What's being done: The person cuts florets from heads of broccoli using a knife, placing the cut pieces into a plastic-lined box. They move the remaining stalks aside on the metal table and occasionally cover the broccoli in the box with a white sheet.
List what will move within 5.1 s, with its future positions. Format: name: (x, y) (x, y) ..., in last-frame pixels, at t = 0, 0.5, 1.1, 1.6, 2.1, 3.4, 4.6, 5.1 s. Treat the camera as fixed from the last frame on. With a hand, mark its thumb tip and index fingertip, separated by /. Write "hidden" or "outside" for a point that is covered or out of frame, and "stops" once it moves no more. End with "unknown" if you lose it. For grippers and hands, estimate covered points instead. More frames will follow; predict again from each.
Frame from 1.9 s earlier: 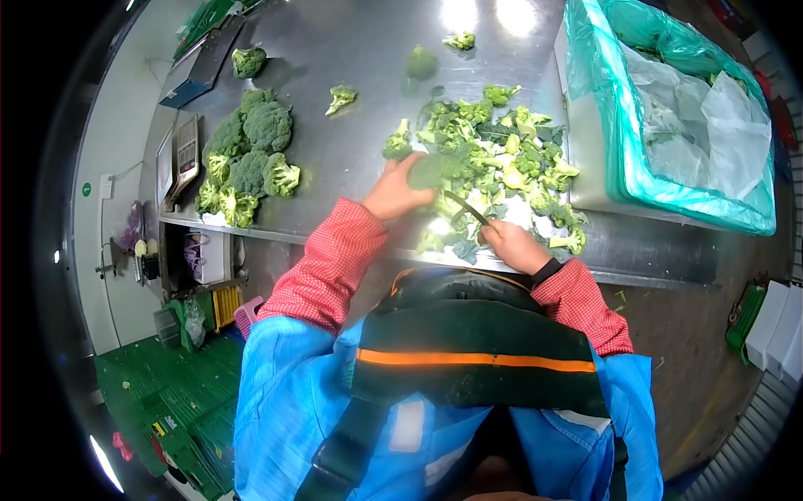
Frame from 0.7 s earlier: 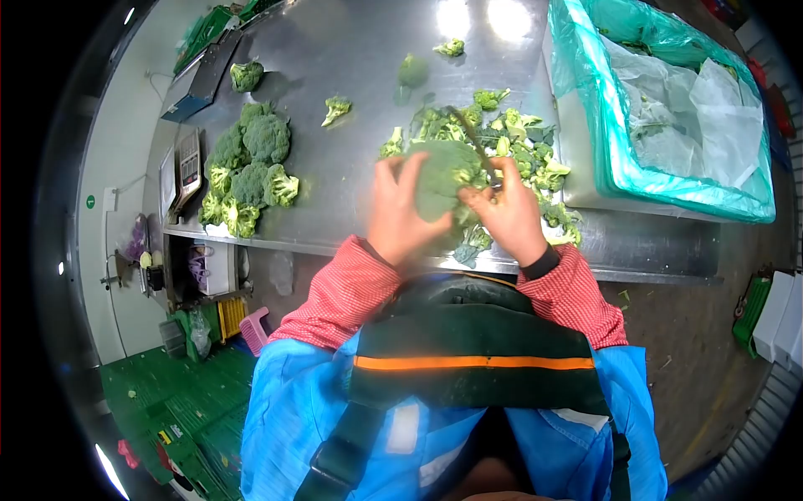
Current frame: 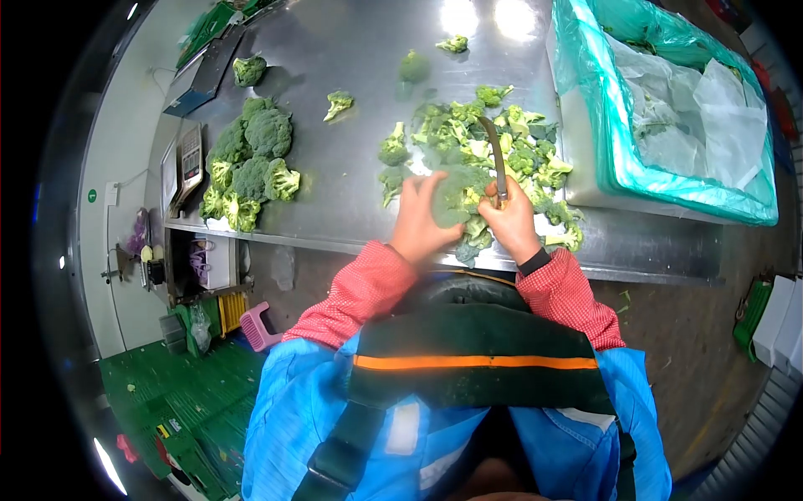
curved knife: (497, 158) (467, 194) (512, 149) (460, 180) (473, 171) (469, 216) (446, 155) (472, 158)
broccoli head: (457, 195) (465, 196) (408, 139) (414, 157) (429, 192) (416, 221) (436, 193) (449, 162)
left hand: (460, 227)/(443, 176) (453, 209)/(449, 175) (358, 152)/(341, 122) (367, 160)/(353, 133) (382, 176)/(383, 151) (379, 202)/(397, 175) (378, 172)/(400, 166) (415, 193)/(381, 136)
right hand: (483, 201)/(489, 193) (471, 216)/(480, 209) (516, 183)/(518, 179) (489, 200)/(494, 197) (487, 189)/(497, 186) (488, 228)/(500, 226) (453, 210)/(452, 151) (465, 160)/(456, 178)

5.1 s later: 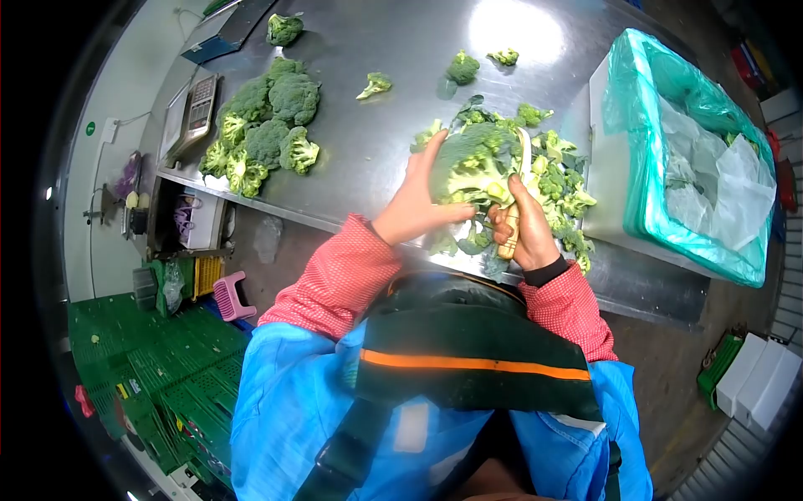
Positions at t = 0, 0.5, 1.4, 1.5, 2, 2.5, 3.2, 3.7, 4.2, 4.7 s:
curved knife: (521, 175) (519, 191) (561, 243) (575, 251) hidden hidden hidden hidden hidden (566, 252)
broccoli head: (474, 169) (308, 99) (308, 23) stops
broccoli head: hidden hidden (746, 154) (746, 154) (746, 154) (746, 154) (746, 154) (745, 150) (749, 151) (577, 89)
white sheet: (714, 173) (714, 173) (714, 173) (714, 173) (718, 192) (761, 259) (734, 224) stops
left hand: (461, 197)/(441, 132) (279, 108)/(291, 108) (684, 125)/(685, 107) (694, 166)/(702, 137) (669, 187)/(666, 172) (770, 266)/(779, 253) (751, 182)/(753, 187) (739, 170)/(746, 178) (750, 144)/(751, 118) (569, 62)/(582, 72)
right hand: (514, 176)/(499, 191) (514, 203)/(497, 210) (564, 264)/(553, 258) (578, 270)/(567, 263) (617, 288)/(611, 273) (600, 285)/(595, 276) (635, 291)/(624, 278) (626, 287)/(618, 276) (610, 300)/(604, 292) (570, 277)/(566, 266)

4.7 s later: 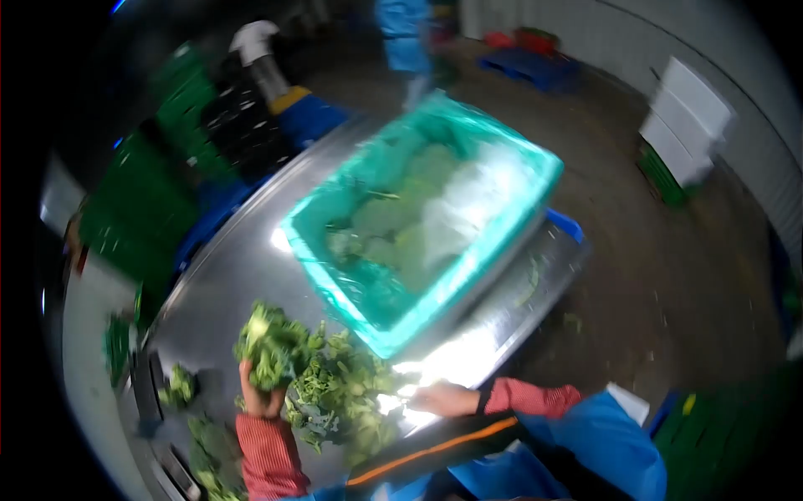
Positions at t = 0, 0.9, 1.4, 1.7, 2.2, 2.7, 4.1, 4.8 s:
curved knife: (395, 401) (505, 387) (545, 378) (556, 388) (575, 408) (375, 364) (297, 372) (322, 385)
broccoli head: (272, 346) (317, 381) (316, 384) (317, 382) (324, 384) (314, 390) (283, 444) (282, 446)
left hand: (245, 356)/(263, 336) (298, 384)/(293, 371) (301, 387)/(288, 377) (295, 375)/(304, 371) (305, 386)/(297, 372) (305, 403)/(290, 388) (292, 451)/(271, 434) (304, 458)/(268, 433)
right hand: (413, 410)/(410, 403) (556, 472)/(557, 474) (540, 388)/(536, 392) (537, 483)/(534, 489) (560, 417)/(559, 420) (389, 386)/(386, 379) (304, 405)/(308, 399) (333, 403)/(336, 394)

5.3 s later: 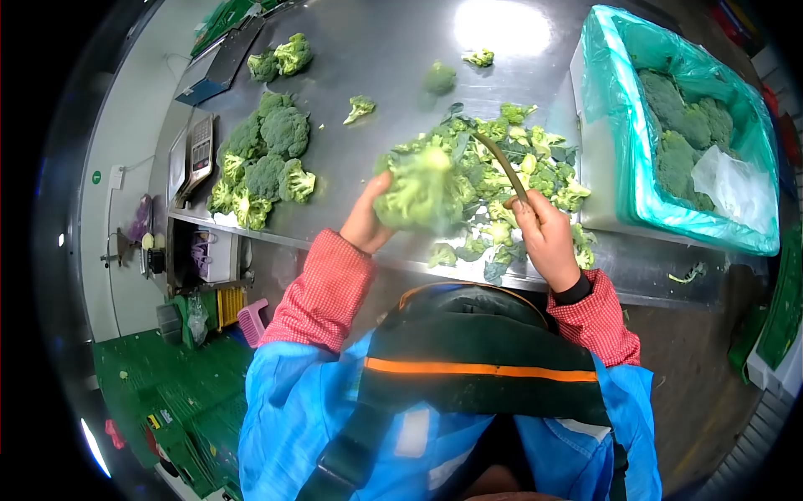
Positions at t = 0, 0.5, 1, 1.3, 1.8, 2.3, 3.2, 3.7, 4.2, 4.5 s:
curved knife: (508, 169) (460, 154) (499, 143) (488, 177) (465, 203) (470, 194) (581, 246) (617, 245) (609, 250) (573, 252)
broccoli head: (420, 189) (415, 186) (443, 191) (446, 189) (416, 188) (323, 142) (353, 35) stops
broccoli head: (676, 164) (676, 164) (676, 164) (676, 164) (676, 164) (676, 164) (676, 164) (689, 170) (717, 157) (680, 127)
left hand: (384, 170)/(411, 160) (363, 171)/(411, 174) (413, 205)/(415, 172) (437, 216)/(410, 159) (400, 187)/(394, 153) (285, 145)/(298, 146) (678, 151)/(696, 132) (676, 195)/(707, 193) (703, 162)/(743, 139) (666, 118)/(694, 78)
right hand: (511, 208)/(512, 207) (452, 196)/(457, 182) (482, 165)/(486, 175) (485, 188)/(481, 205) (499, 215)/(502, 216) (494, 224)/(500, 222) (588, 262)/(590, 258) (618, 264)/(618, 261) (614, 266)/(613, 265) (579, 269)/(583, 265)

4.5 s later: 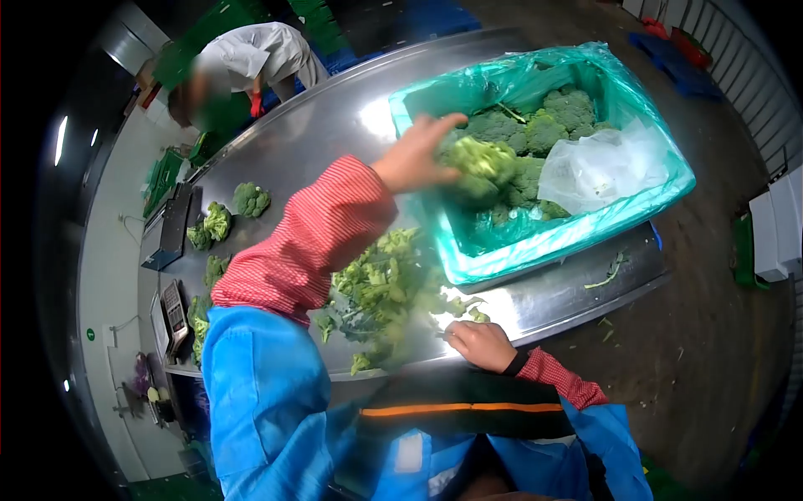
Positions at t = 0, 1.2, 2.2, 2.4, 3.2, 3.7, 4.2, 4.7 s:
curved knife: (438, 328) (441, 336) hidden hidden (349, 274) (362, 316) (357, 309) (352, 303)
broccoli head: (477, 170) (514, 153) (345, 275) (347, 273) (325, 287) (306, 295) (287, 278) (304, 293)
left hand: (450, 177)/(463, 115) (500, 173)/(473, 116) (354, 297)/(317, 269) (355, 297)/(320, 268) (322, 307)/(301, 280) (299, 309)/(286, 265) (279, 294)/(266, 246) (301, 311)/(284, 267)
right hand: (450, 339)/(454, 334) (456, 342)/(460, 339) (394, 296)/(399, 292) (399, 288)/(401, 287) (351, 299)/(355, 302) (376, 324)/(388, 320) (406, 327)/(416, 324) (374, 308)/(378, 310)

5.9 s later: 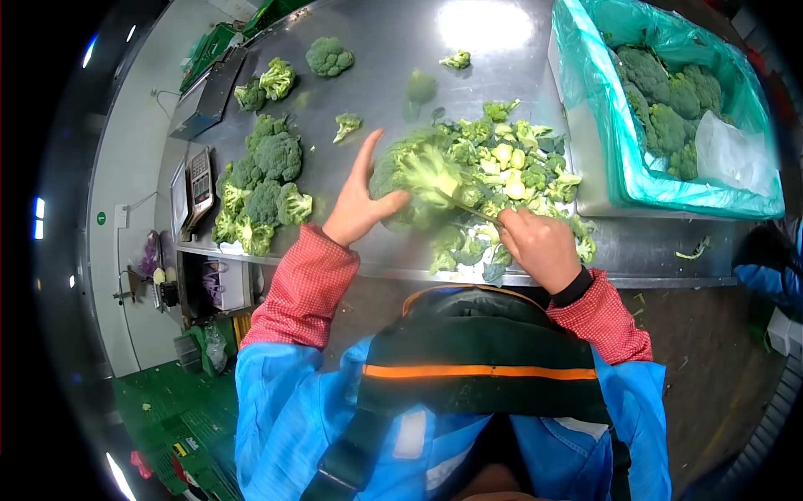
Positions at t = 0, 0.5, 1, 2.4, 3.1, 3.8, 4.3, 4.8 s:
curved knife: (477, 214) (468, 225) (482, 171) (467, 172) (483, 186) (487, 213) (558, 241) hidden
broccoli head: (418, 180) (435, 199) (453, 188) (394, 195) (372, 203) (226, 150) (261, 82) (261, 82)
left hand: (407, 197)/(380, 130) (424, 214)/(419, 147) (435, 213)/(424, 140) (341, 198)/(380, 180) (325, 208)/(356, 197) (226, 151)/(245, 159) (639, 66)/(632, 47) (669, 140)/(667, 125)
right hand: (505, 229)/(512, 227) (514, 226)/(517, 228) (475, 213)/(488, 191) (483, 209)/(487, 202) (495, 207)/(499, 203) (500, 239)/(505, 238) (565, 254)/(569, 250) (618, 253)/(618, 243)

